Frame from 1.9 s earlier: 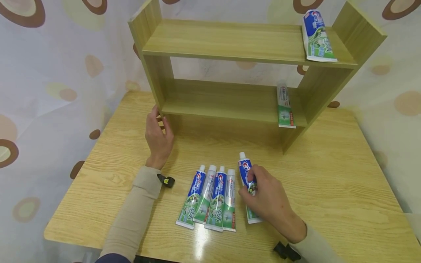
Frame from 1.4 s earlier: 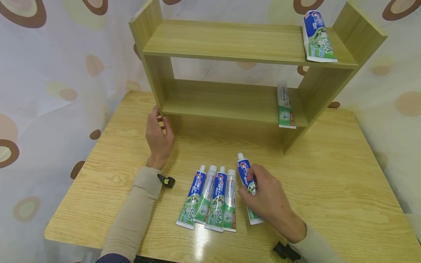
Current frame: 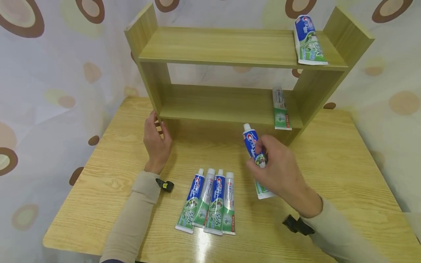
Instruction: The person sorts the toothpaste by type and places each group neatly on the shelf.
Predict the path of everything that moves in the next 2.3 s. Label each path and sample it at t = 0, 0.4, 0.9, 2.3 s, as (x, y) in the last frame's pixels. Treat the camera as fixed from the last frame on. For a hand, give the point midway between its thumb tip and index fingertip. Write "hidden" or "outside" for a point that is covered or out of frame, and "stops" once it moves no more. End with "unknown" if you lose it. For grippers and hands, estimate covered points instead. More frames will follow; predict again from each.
blue and green Crest toothpaste tube: (258, 161) (261, 153) (262, 141) (278, 106)
right hand: (257, 155) (260, 146) (262, 135) (276, 101)

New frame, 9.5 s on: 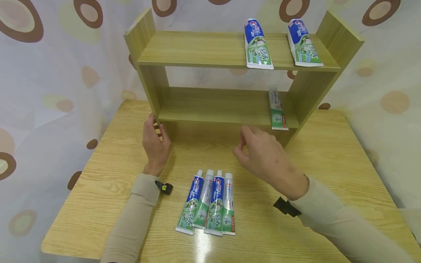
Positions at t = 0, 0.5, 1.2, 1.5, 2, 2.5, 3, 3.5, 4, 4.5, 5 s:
right hand: (245, 146) (243, 158) (239, 171) (237, 175) (234, 184) (234, 190) (231, 198) stops

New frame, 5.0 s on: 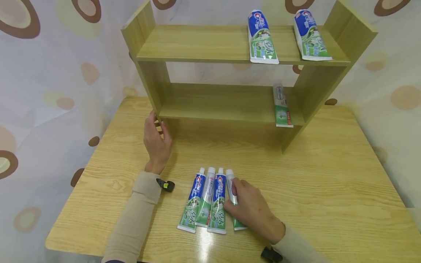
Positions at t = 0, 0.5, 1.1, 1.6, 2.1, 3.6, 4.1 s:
silver and green toothpaste tube: (235, 200) (238, 194) (240, 184) (244, 175) (247, 168) (257, 134) (254, 120)
right hand: (234, 197) (239, 191) (242, 182) (246, 175) (249, 168) (257, 135) (256, 120)

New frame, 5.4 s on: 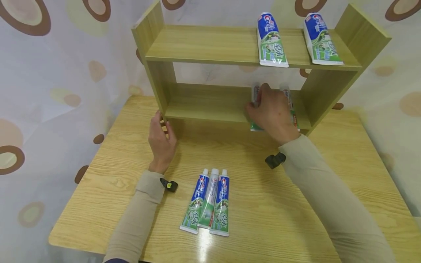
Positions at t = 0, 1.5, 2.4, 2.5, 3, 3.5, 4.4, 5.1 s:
right hand: (259, 105) (260, 107) (260, 131) (259, 133) (255, 142) (247, 158) (231, 182) (223, 194)

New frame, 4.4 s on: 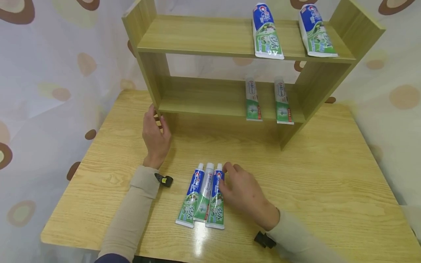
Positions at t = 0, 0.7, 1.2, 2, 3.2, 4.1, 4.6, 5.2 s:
blue and green Crest toothpaste tube: (216, 197) (216, 197) (218, 196) (218, 196) (219, 185) (225, 159) (227, 139) (229, 127)
right hand: (226, 176) (219, 188) (218, 190) (218, 192) (220, 184) (225, 159) (229, 140) (231, 126)

